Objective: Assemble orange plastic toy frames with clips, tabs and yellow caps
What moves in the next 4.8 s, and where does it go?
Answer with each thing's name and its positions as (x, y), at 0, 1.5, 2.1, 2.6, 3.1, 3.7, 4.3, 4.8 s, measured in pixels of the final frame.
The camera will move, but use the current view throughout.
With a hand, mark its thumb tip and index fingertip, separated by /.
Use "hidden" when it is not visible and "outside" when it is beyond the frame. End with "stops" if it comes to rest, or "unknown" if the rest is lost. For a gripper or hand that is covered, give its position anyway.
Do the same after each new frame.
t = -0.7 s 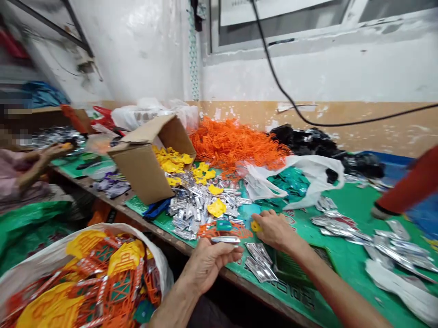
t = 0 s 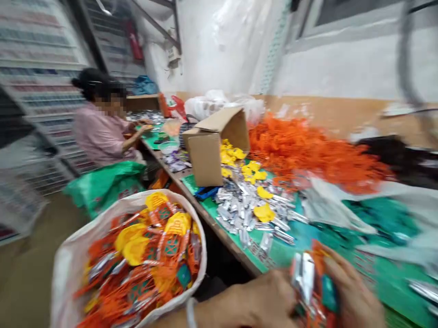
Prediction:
orange toy frame with teal tab and silver clips: (313, 287) (326, 306) (301, 285) (298, 283) (300, 282) (294, 303) outside outside
yellow plastic cap: hidden (355, 293) (345, 292) (345, 297) (343, 288) (308, 272) (323, 290) (328, 315)
left hand: (316, 323)/outside (312, 318)/(354, 290) (321, 322)/(346, 292) (320, 327)/(350, 297) (322, 323)/(356, 303) (306, 301)/(315, 295) (311, 281)/(306, 294) outside

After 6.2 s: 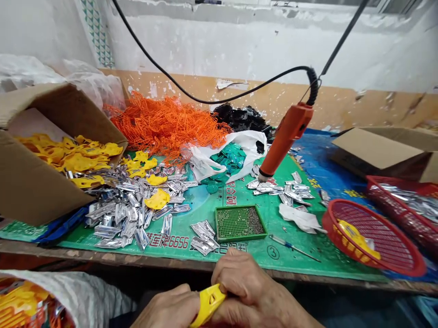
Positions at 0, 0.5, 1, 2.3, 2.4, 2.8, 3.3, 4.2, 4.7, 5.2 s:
orange electric screwdriver: (285, 139) (285, 139) (285, 139) (254, 176) (255, 176) (253, 178) (259, 175) (264, 198) (266, 202) (270, 189)
orange toy frame with teal tab and silver clips: (191, 305) (203, 318) (192, 309) (195, 302) (196, 302) (196, 301) (198, 310) stops
yellow plastic cap: (209, 303) (209, 280) (204, 263) (203, 259) (203, 259) (204, 260) (205, 266) stops
right hand: (208, 319)/(227, 306) (206, 291)/(223, 282) (310, 175)/(358, 156) (226, 189)/(230, 188) (226, 189)/(230, 188) (225, 192)/(229, 182) (228, 190)/(234, 173) (219, 221)/(230, 186) (216, 229)/(223, 195) unknown

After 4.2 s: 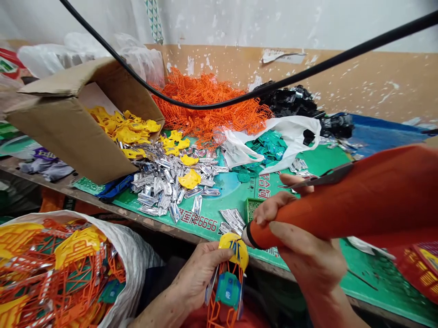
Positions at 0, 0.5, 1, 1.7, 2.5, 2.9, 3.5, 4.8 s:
orange electric screwdriver: (352, 202) (347, 207) (352, 190) (356, 173) (333, 175) (331, 175) (374, 194) (371, 197)
orange toy frame with teal tab and silver clips: (227, 290) (227, 290) (228, 292) (229, 283) (230, 281) (230, 278) stops
yellow plastic cap: (234, 250) (234, 249) (234, 251) (233, 242) (233, 241) (230, 238) stops
left hand: (240, 252)/(241, 253) (241, 252)/(243, 255) (241, 256)/(240, 256) (237, 247)/(241, 251) (237, 247)/(240, 250) (236, 243)/(239, 242) (233, 239)/(234, 240) (236, 242)/(240, 239)
right hand: (271, 217)/(285, 177) (261, 223)/(273, 186) unknown

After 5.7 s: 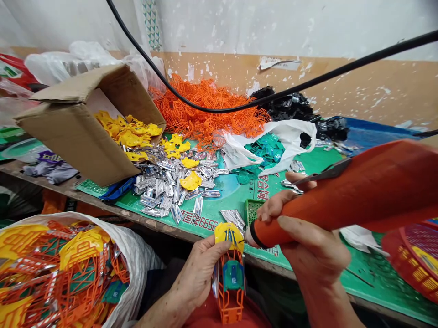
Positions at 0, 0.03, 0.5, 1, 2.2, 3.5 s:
orange electric screwdriver: (352, 196) (351, 196) (343, 200) (342, 216) (321, 179) (355, 202)
yellow plastic cap: (229, 237) (229, 237) (228, 237) (228, 240) (234, 247) (235, 242)
left hand: (237, 241)/(239, 239) (237, 241)/(239, 240) (236, 239)/(238, 239) (237, 245)/(239, 243) (240, 249)/(242, 255) (230, 242)/(235, 244)
right hand: (277, 216)/(291, 176) (276, 216)/(290, 176) (271, 216)/(286, 180) (265, 230)/(276, 201) (275, 187)/(283, 185) (293, 217)/(309, 192)

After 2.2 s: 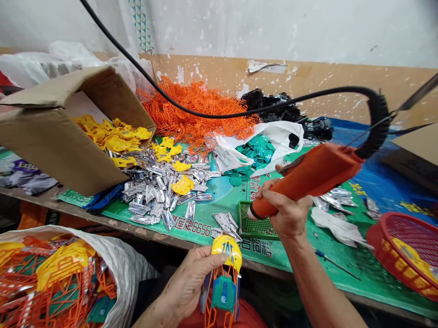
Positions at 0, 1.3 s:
orange electric screwdriver: (308, 179) (336, 205)
left hand: (233, 254)/(236, 260) (223, 248)/(228, 248)
right hand: (265, 189)/(273, 186) (280, 221)/(295, 196)

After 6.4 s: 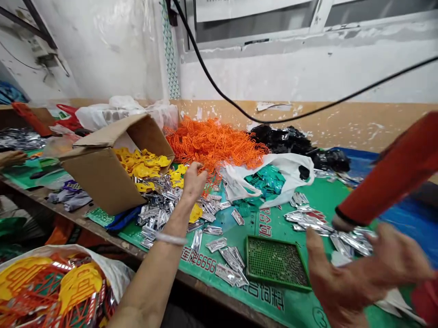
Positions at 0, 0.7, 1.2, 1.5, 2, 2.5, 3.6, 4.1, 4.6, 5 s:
bare orange toy frame: (204, 173) (214, 256) (205, 249) (207, 259) (215, 261) (218, 257) (217, 256) (218, 261) (220, 270) (227, 283)
teal plastic tab: hidden hidden (230, 246) (218, 248) (222, 251) (227, 256) (230, 262) (229, 265) (230, 274) (229, 278)
left hand: (210, 171)/(208, 168) (220, 244)/(214, 237) (215, 243)/(211, 236) (223, 258)/(221, 249) (215, 245)/(221, 241) (219, 251)/(222, 248) (224, 257)/(225, 254) (224, 256)/(229, 256) (238, 277)/(239, 257) (237, 282)/(235, 271)

